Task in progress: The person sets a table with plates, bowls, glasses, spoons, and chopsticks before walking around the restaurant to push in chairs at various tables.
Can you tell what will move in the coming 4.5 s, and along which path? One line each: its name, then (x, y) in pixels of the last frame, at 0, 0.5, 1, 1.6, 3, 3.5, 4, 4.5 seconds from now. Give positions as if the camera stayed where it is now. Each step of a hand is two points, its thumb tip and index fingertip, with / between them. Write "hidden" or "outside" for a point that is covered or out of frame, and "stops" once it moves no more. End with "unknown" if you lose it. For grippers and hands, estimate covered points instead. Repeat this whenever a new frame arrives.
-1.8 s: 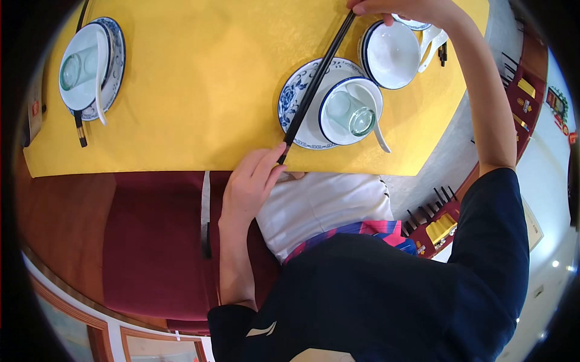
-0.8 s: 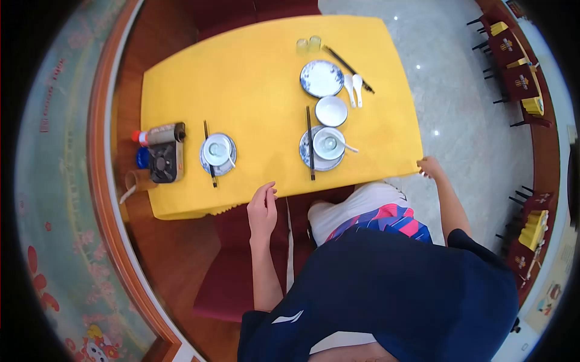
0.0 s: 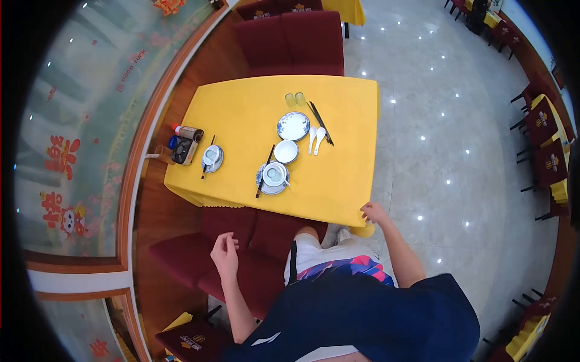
blue-patterned plate: (293, 126) (293, 126) (293, 126) (293, 126) (293, 126) (291, 109) (290, 92) (301, 86)
left hand: (231, 236)/(234, 235) (327, 230)/(330, 229) (363, 220)/(370, 222) (332, 146)/(334, 147) (310, 119)/(314, 119) unknown
right hand: (364, 207)/(364, 209) (452, 266)/(450, 268) (441, 182)/(440, 182) (385, 116)/(385, 121) (269, 108)/(267, 110) unknown

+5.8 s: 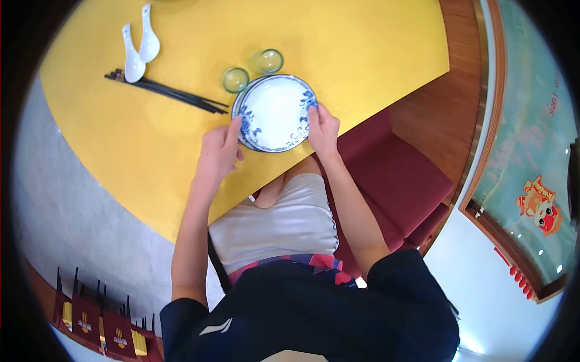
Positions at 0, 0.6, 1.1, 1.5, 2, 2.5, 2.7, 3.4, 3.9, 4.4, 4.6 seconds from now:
blue-patterned plate: (277, 113) (333, 100) (399, 54) (404, 56) stops
blue-patterned plate: (270, 114) (249, 121) (251, 118) (257, 120) (267, 118) stops
white bowl with blue rim: outside outside outside outside outside outside outside (420, 51) (417, 48) (420, 53) (419, 53)
left hand: (243, 122)/(241, 143) (218, 116)/(230, 145) (227, 117)/(229, 147) (224, 122)/(227, 151) (238, 129)/(236, 150) (238, 126)/(236, 147) (239, 125)/(237, 145) (243, 124)/(243, 146) stops
right hand: (309, 107)/(309, 116) (359, 107)/(362, 112) (415, 74)/(407, 79) (419, 77)/(415, 89) outside outside (176, 2)/(188, 2) (419, 62)/(410, 67) (421, 57)/(414, 66) (422, 62)/(422, 75) (422, 63)/(422, 75)

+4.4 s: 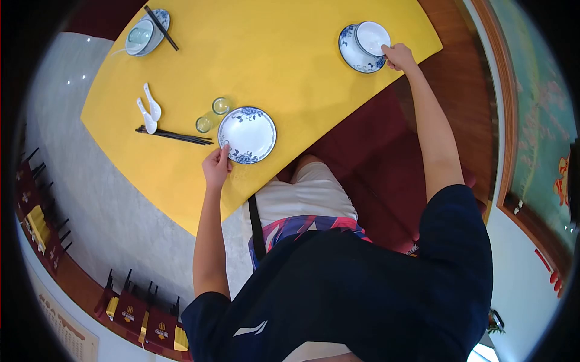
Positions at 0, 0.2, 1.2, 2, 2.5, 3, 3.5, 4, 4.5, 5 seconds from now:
white bowl with blue rim: (373, 38) (374, 39) (261, 113) (249, 128) stops
small clear glass: (205, 123) (205, 123) (205, 123) (205, 123) (203, 123) (236, 125) (248, 128) stops
small clear glass: (222, 105) (222, 105) (222, 105) (222, 105) (236, 82) (377, 35) (373, 39) stops
white ceramic spoon: (147, 118) (147, 118) (147, 118) (147, 118) (147, 118) (147, 118) (147, 118) (144, 114) (149, 97) (177, 95)
white ceramic spoon: (153, 104) (153, 104) (153, 104) (153, 104) (153, 104) (153, 104) (153, 104) (153, 104) (152, 87) (179, 69)
left hand: (227, 146)/(230, 160) (227, 146)/(230, 159) (226, 150)/(229, 159) (214, 149)/(219, 158) (210, 126)/(194, 118) (245, 129)/(224, 114) (255, 133)/(239, 119) (166, 114)/(146, 117) (158, 104)/(152, 102) (174, 92)/(173, 83)
right hand: (381, 47)/(388, 59) (382, 47)/(389, 59) (276, 112)/(285, 122) (254, 103)/(266, 91) (232, 95)/(233, 73) (371, 36)/(382, 25) (369, 42)/(377, 29) (265, 57)/(267, 36) (316, 111)/(316, 104) (298, 98)/(297, 89)

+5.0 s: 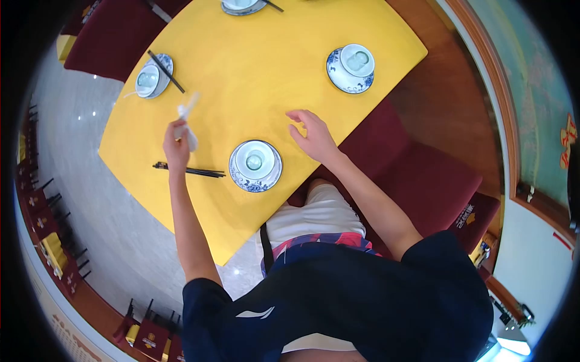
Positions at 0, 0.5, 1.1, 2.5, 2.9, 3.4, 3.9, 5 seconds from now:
white ceramic spoon: (188, 134) (289, 135) (367, 56) (376, 64) stops
white ceramic spoon: (187, 110) (278, 142) (255, 143) (275, 165) stops
pair of black chopsticks: (192, 170) (192, 170) (192, 170) (189, 169) (184, 170) (179, 178) (179, 168) (323, 121)
pair of black chopsticks: (192, 172) (192, 172) (192, 172) (189, 170) (186, 168) (176, 174) (176, 166) (308, 122)
left hand: (185, 131)/(183, 123) (270, 148)/(273, 141) (253, 147)/(258, 139) (192, 164)/(192, 176) (190, 166)/(189, 175) (185, 175)/(186, 184) (181, 163)/(186, 171) (297, 144)/(298, 142)
right hand: (292, 128)/(291, 120) (304, 138)/(302, 135) (381, 61)/(381, 57) (366, 133)/(366, 121) (347, 146)/(347, 134) (350, 150)/(350, 140) (348, 154)/(347, 145) (358, 98)/(349, 105)

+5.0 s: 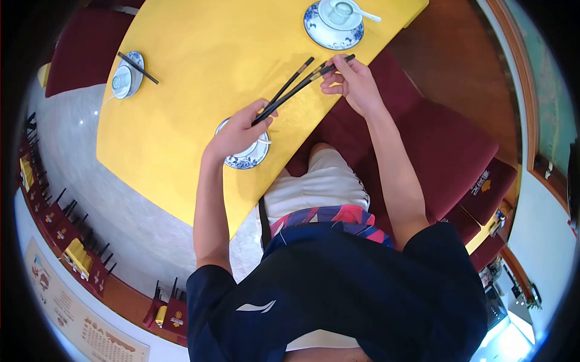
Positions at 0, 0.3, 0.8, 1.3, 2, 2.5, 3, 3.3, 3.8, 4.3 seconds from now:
pair of black chopsticks: (299, 88) (314, 87) (326, 78) (334, 41) (331, 33) stops
pair of black chopsticks: (283, 91) (298, 82) (266, 71) (270, 29) (277, 11) (238, 64) (265, 180) (249, 175) (235, 147) (233, 143)
left hand: (270, 120)/(272, 116) (282, 104)/(276, 100) (265, 85)/(264, 85) (284, 25)/(283, 27) (288, 9)/(287, 11) (239, 71)/(253, 71) (244, 196)/(252, 197) (210, 184)/(215, 181) (206, 135)/(202, 132) (202, 133)/(196, 127)
right hand: (338, 56)/(329, 65) (336, 70)/(325, 77) (365, 71)/(357, 74) (366, 48)/(360, 51) (362, 47)/(355, 49) (361, 63)/(352, 67) (291, 156)/(286, 156) (290, 165)/(286, 163) (269, 170)/(268, 169) (264, 169)/(265, 168)

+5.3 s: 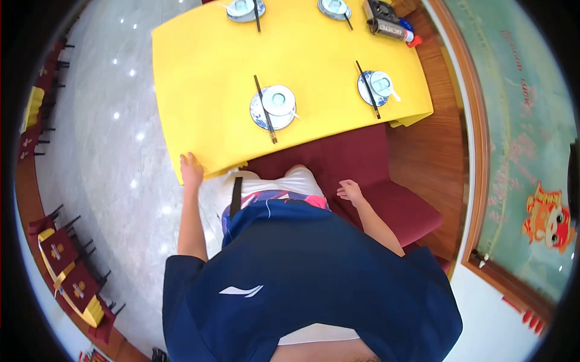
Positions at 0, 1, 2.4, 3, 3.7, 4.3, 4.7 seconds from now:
left hand: (199, 167)/(189, 152) (153, 273)/(155, 271) (99, 274)/(102, 273) (73, 253)/(74, 252) (52, 266)/(56, 266) (55, 276)/(59, 278) (56, 277)/(58, 280)
right hand: (342, 181)/(341, 183) (243, 213)/(244, 211) (70, 204)/(72, 202) (49, 200)/(51, 198) (37, 227)/(38, 228) (42, 249)/(43, 254) (43, 248)/(46, 252)

